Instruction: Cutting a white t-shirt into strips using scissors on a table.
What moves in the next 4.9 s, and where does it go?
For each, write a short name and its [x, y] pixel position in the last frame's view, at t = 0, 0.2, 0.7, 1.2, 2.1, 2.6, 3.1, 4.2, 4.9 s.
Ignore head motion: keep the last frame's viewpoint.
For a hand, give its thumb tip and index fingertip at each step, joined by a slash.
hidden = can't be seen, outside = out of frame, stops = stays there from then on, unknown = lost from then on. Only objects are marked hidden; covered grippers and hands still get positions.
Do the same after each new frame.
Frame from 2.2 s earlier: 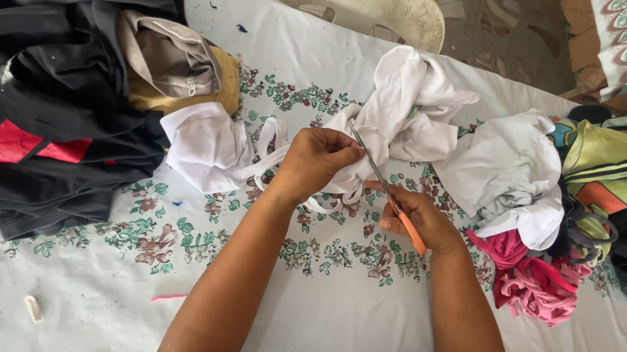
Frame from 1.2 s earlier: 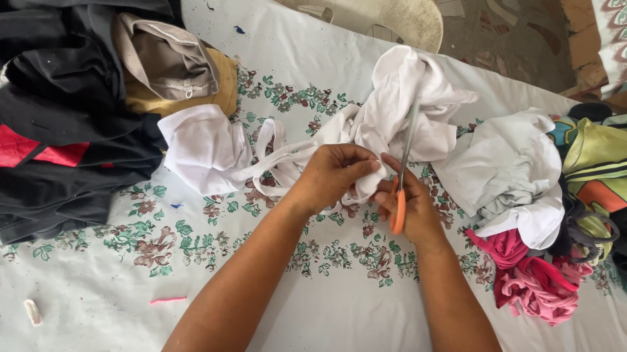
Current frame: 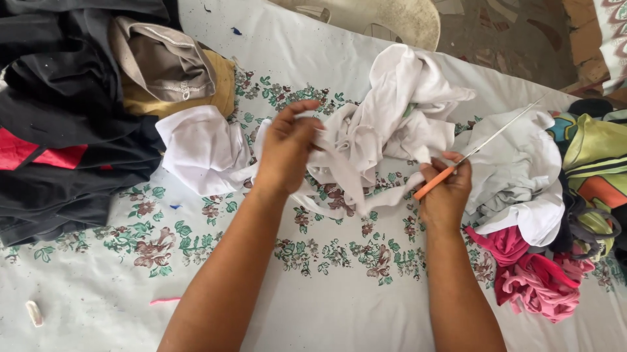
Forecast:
orange-handled scissors: [460, 161] [484, 162] [391, 173] [452, 171] [428, 168] [429, 170] [420, 170] [441, 160] [430, 164]
crumpled white t-shirt: [402, 113] [402, 113] [402, 113] [402, 113] [402, 113] [402, 113] [395, 122] [408, 109] [391, 120]
long white fabric strip: [358, 191] [353, 163] [358, 170] [374, 175] [324, 83] [266, 57] [277, 72] stops
looped white fabric strip: [261, 157] [261, 157] [261, 157] [261, 157] [261, 157] [261, 157] [261, 157] [261, 157] [281, 167]
left hand: [315, 127]/[313, 104] [268, 115]/[269, 98] [346, 150]/[355, 140] [372, 191]/[367, 185] [327, 100]/[326, 84] [334, 97]/[304, 62] [326, 170]/[322, 140] [364, 133]/[365, 122] [329, 206]/[333, 197]
right hand: [424, 166]/[441, 155] [448, 166]/[472, 155] [376, 186]/[387, 168] [423, 181]/[434, 163] [398, 179]/[404, 168] [402, 183]/[407, 169] [381, 181]/[399, 170] [410, 165]/[425, 158] [398, 169]/[415, 159]

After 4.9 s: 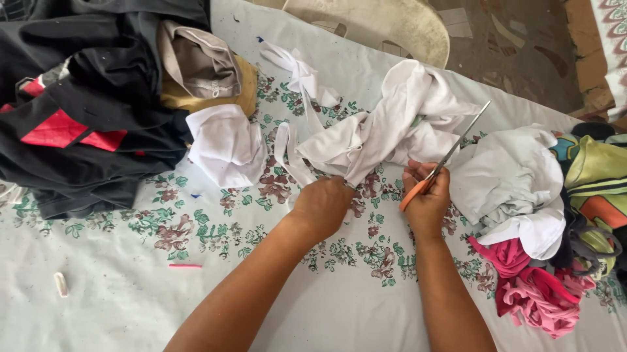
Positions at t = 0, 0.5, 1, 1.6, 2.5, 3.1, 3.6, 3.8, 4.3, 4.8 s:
orange-handled scissors: [436, 171] [415, 168] [434, 175] [460, 179] [411, 173] [446, 180] [433, 180] [402, 176] [310, 125] [342, 133]
looped white fabric strip: [294, 166] [323, 185] [369, 200] [351, 168] [367, 174] [345, 101] [332, 94] stops
small white fabric scrap: hidden [401, 197] [397, 183] [407, 182] [393, 181] [399, 175] [396, 194] [373, 196] [288, 158] [257, 165]
white sleeve piece: [226, 145] [226, 145] [226, 145] [226, 145] [226, 145] [226, 145] [226, 145] [226, 145] [226, 145] [288, 143]
left hand: [337, 206]/[342, 198] [402, 179]/[410, 173] [371, 195]/[379, 152] [337, 127]/[344, 136] [348, 173]/[351, 172] [317, 110]/[317, 65] [399, 213]/[410, 183] [365, 202]/[371, 186] [279, 156]/[290, 143] [250, 145]/[250, 136]
right hand: [405, 175]/[421, 166] [411, 184]/[403, 178] [398, 187]/[408, 165] [425, 179]/[443, 167] [391, 191]/[400, 178] [412, 188]/[426, 163] [407, 197]/[414, 168] [378, 201]/[380, 170] [297, 145]/[298, 131] [322, 137]/[332, 122]

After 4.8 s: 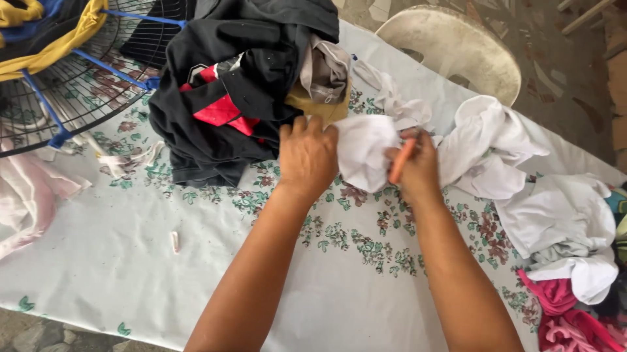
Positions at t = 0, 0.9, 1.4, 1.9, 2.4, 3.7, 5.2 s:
orange-handled scissors: [407, 149] [538, 208] [551, 215] [492, 204] [501, 203] [455, 200] [485, 196]
small white fabric scrap: [331, 167] [284, 172] stops
white sleeve piece: [364, 150] [475, 198] [481, 206] [472, 186] [470, 184] [436, 152] [471, 214]
left hand: [326, 147]/[327, 139] [434, 170]/[438, 160] [439, 208]/[432, 205] [446, 199]/[448, 188] [447, 193]/[448, 199] [428, 174]/[429, 165] [441, 187]/[466, 187]
right hand: [386, 149]/[398, 137] [499, 204]/[515, 196] [512, 205]/[527, 200] [466, 207]/[477, 191] [456, 212]/[476, 198] [433, 210]/[442, 195] [451, 215]/[463, 201]

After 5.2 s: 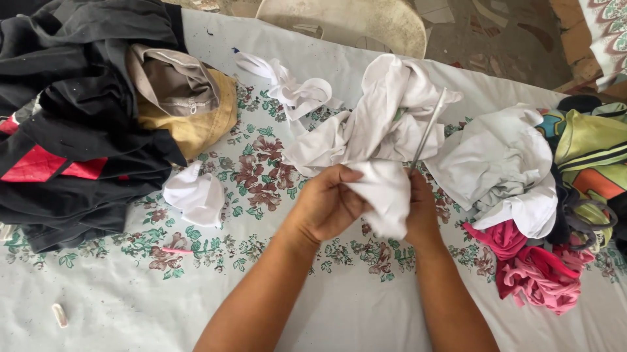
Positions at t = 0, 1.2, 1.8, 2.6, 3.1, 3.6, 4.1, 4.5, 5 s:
orange-handled scissors: [413, 164] [425, 170] [432, 187] [471, 184] [462, 183] [436, 175] [453, 181] [459, 180] [460, 179]
white sleeve piece: [384, 196] [372, 193] [375, 198] [406, 187] [402, 187] [368, 180] [381, 182] [385, 183] [376, 180]
left hand: [356, 172]/[382, 166] [362, 224]/[372, 219] [373, 195]/[350, 148] [383, 225]/[386, 176] [395, 213]/[374, 216] [361, 193]/[345, 194] [359, 173]/[353, 176] [358, 189]/[346, 141] [324, 152]/[346, 152]
right hand: [386, 192]/[394, 175] [424, 184]/[397, 174] [395, 209]/[409, 158] [427, 179]/[447, 178] [431, 184]/[442, 163] [428, 182]/[412, 165] [409, 185]/[438, 155] [417, 185]/[453, 153] [417, 183]/[446, 156]

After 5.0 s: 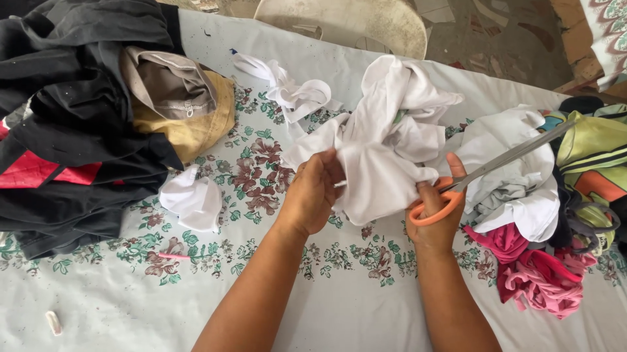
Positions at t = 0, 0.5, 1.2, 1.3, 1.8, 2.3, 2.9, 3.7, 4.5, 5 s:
orange-handled scissors: [463, 181] [422, 187] [452, 186] [453, 184] [460, 181] [467, 183] [472, 188] [389, 199] [365, 197] [368, 195]
white sleeve piece: [378, 182] [354, 161] [372, 176] [377, 180] [375, 182] [375, 183] [378, 182] [349, 136] [341, 129] [329, 123]
left hand: [326, 154]/[348, 154] [336, 178]/[307, 114] [350, 178]/[349, 164] [366, 182]/[353, 168] [365, 169]/[366, 192] [367, 185]/[363, 199] [364, 176]/[360, 187] [344, 101]/[299, 76] [337, 109]/[340, 92] [347, 142]/[347, 121]
right hand: [419, 185]/[448, 158] [390, 204]/[398, 177] [401, 190]/[426, 178] [403, 190]/[427, 178] [412, 186]/[438, 162] [417, 184]/[447, 161] [419, 185]/[453, 163] [377, 229]/[370, 190] [361, 236]/[352, 194] [361, 224]/[349, 188]

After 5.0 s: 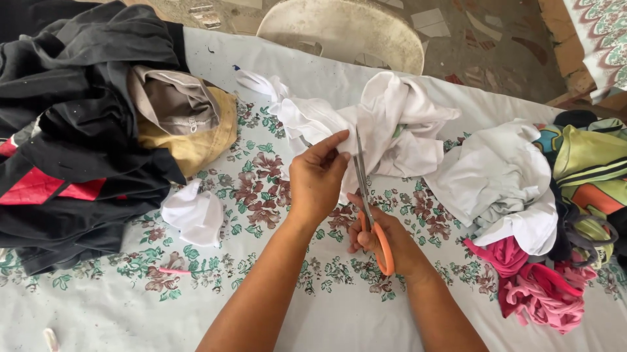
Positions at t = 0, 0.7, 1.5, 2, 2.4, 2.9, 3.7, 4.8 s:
white sleeve piece: [328, 137] [321, 138] [322, 139] [320, 137] [321, 137] [326, 134] [330, 137] [316, 146]
left hand: [346, 155]/[346, 135] [349, 174]/[349, 139] [353, 176]/[349, 139] [352, 176]/[345, 135] [352, 178]/[346, 138] [354, 179]/[349, 137] [339, 161]/[334, 154] [323, 151]/[321, 123]
right hand: [361, 237]/[349, 200] [365, 241]/[347, 201] [362, 241]/[351, 203] [357, 235]/[354, 232] [355, 237]/[355, 234] [361, 237]/[348, 223] [357, 230]/[356, 226] [388, 253]/[356, 241]

